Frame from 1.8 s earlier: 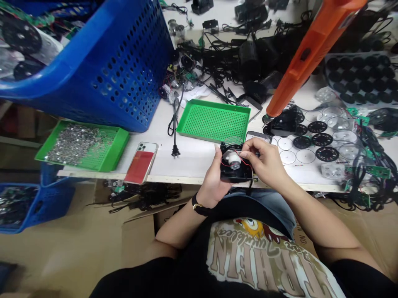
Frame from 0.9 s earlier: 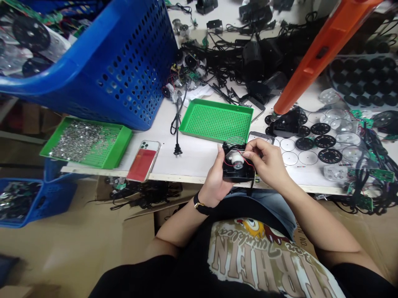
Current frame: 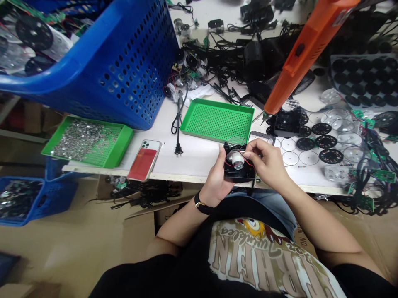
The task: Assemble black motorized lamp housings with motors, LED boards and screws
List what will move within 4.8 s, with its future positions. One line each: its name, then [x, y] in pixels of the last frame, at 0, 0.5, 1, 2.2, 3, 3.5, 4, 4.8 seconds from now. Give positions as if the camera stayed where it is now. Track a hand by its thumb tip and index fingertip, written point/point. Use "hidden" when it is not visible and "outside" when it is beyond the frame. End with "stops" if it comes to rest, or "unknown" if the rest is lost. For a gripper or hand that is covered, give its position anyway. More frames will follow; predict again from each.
black lamp housing half with motor and wiring: [239, 164] [239, 164] [238, 165] [238, 163] [234, 157] [226, 155] [232, 155] [236, 155]
small green LED board with wires: hidden hidden hidden hidden [263, 179] [238, 169] [240, 166] hidden
left hand: [224, 144]/[241, 148] [235, 144]/[243, 151] [237, 148]/[238, 156] [243, 164]/[236, 148] [224, 147]/[229, 142] [219, 145]/[222, 144] [231, 150]/[228, 145] [240, 155]/[234, 148]
right hand: [246, 153]/[248, 156] [247, 154]/[248, 157] [246, 156]/[247, 160] [243, 165]/[247, 147] [261, 186]/[257, 168] [245, 173]/[235, 154] [250, 170]/[244, 174] [258, 162]/[247, 168]

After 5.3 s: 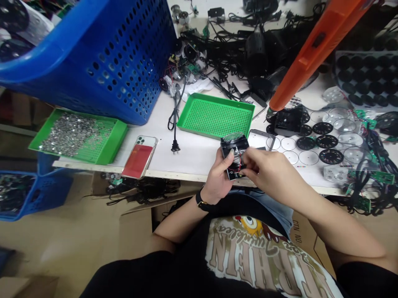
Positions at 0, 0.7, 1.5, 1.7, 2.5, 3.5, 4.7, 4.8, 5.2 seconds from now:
black lamp housing half with motor and wiring: [235, 155] [234, 154] [228, 153] [224, 153] [221, 147] [225, 150] [227, 141] [227, 140] [224, 135]
left hand: [235, 150]/[235, 144] [244, 166]/[232, 138] [245, 169]/[212, 139] [242, 167]/[208, 139] [237, 152]/[206, 130] [237, 161]/[220, 139] [244, 150]/[209, 126] [245, 150]/[208, 126] [243, 146]/[212, 124]
right hand: [248, 168]/[245, 166] [250, 176]/[251, 155] [249, 160]/[250, 165] [251, 159]/[245, 160] [241, 175]/[249, 150] [250, 172]/[237, 156] [253, 153]/[248, 155] [253, 150]/[249, 154] [248, 156]/[242, 153]

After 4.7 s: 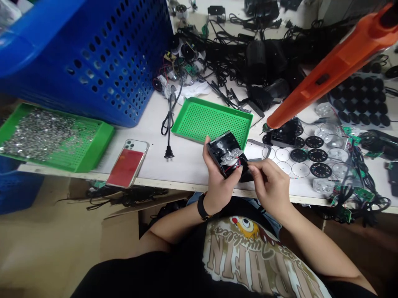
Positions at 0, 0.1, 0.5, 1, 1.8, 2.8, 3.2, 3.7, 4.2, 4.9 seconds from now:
black lamp housing half with motor and wiring: [226, 155] [227, 153] [224, 149] [225, 158] [211, 166] [230, 162] [238, 165] [232, 178] [232, 177] [227, 174]
black vented housing cover: hidden hidden hidden hidden outside outside [367, 182] [234, 182] [239, 180] [229, 183]
left hand: [244, 166]/[208, 138] [245, 165]/[207, 137] [243, 163]/[211, 135] [237, 172]/[224, 149] [222, 177]/[212, 152] [242, 171]/[232, 146] [252, 182]/[234, 152] [217, 174]/[222, 152] [220, 174]/[224, 153] [219, 178]/[224, 154]
right hand: [252, 168]/[247, 169] [252, 165]/[248, 169] [247, 171]/[241, 168] [252, 184]/[246, 167] [328, 143]/[335, 134] outside [334, 189]/[377, 147] [237, 180]/[264, 138] [238, 180]/[271, 138] [230, 185]/[257, 145]

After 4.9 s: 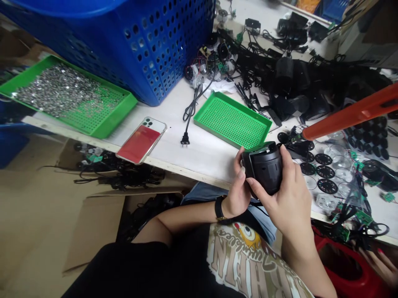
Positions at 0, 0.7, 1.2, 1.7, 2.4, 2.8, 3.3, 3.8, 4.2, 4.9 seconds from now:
black lamp housing half with motor and wiring: [248, 168] [245, 168] [247, 159] [250, 157] [254, 168] [267, 175] [249, 173] [238, 173] [239, 174] [236, 164]
black vented housing cover: [266, 170] [261, 168] [266, 153] [272, 153] [269, 163] [280, 168] [260, 168] [245, 167] [244, 168] [241, 158]
orange electric screwdriver: [361, 112] [361, 112] [361, 112] [361, 112] [361, 112] [361, 112] [376, 87] [336, 145] [321, 155] [334, 183]
left hand: [241, 169]/[246, 149] [264, 187]/[246, 151] [254, 149]/[261, 152] [257, 148]/[262, 149] [267, 184]/[260, 161] [281, 193]/[275, 158] [263, 175]/[257, 161] [254, 174]/[246, 159] [259, 175]/[251, 162] [252, 162]/[243, 154]
right hand: [250, 178]/[282, 146] [249, 185]/[276, 147] [277, 175]/[272, 163] [273, 182]/[268, 179] [275, 178]/[270, 152] [286, 166]/[272, 148] [330, 116]/[362, 98] [363, 149]/[330, 123] [323, 156]/[308, 139] [359, 197]/[335, 169]

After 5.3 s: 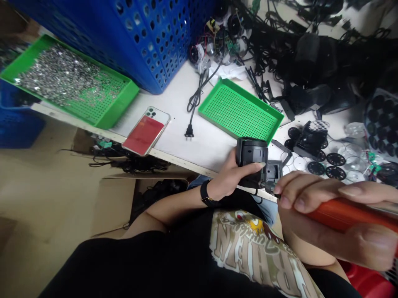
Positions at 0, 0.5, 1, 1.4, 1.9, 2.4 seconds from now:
black lamp housing half with motor and wiring: [244, 163] [250, 164] [242, 163] [243, 165] [244, 166] [245, 172]
black vented housing cover: [252, 161] [257, 162] [249, 163] [251, 165] [251, 166] [252, 173]
orange electric screwdriver: [354, 219] [354, 222] [380, 228] [371, 225] [369, 230] [375, 203]
left hand: [266, 165]/[256, 151] [269, 166]/[257, 150] [259, 164]/[248, 149] [258, 167]/[248, 151] [258, 169]/[248, 150] [260, 178]/[249, 153]
right hand: [360, 231]/[342, 195] [379, 246]/[351, 205] [395, 234]/outside [369, 224]/[363, 201] [340, 218]/[353, 199] [376, 189]/[361, 179]

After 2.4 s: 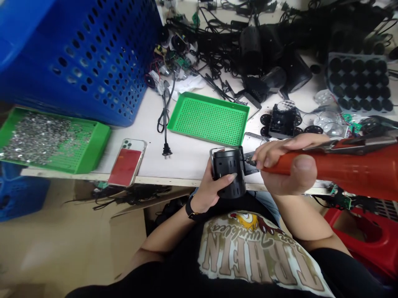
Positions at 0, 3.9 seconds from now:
orange electric screwdriver: [342, 166] [316, 51]
right hand: [299, 158]/[291, 151] [282, 138]/[279, 134]

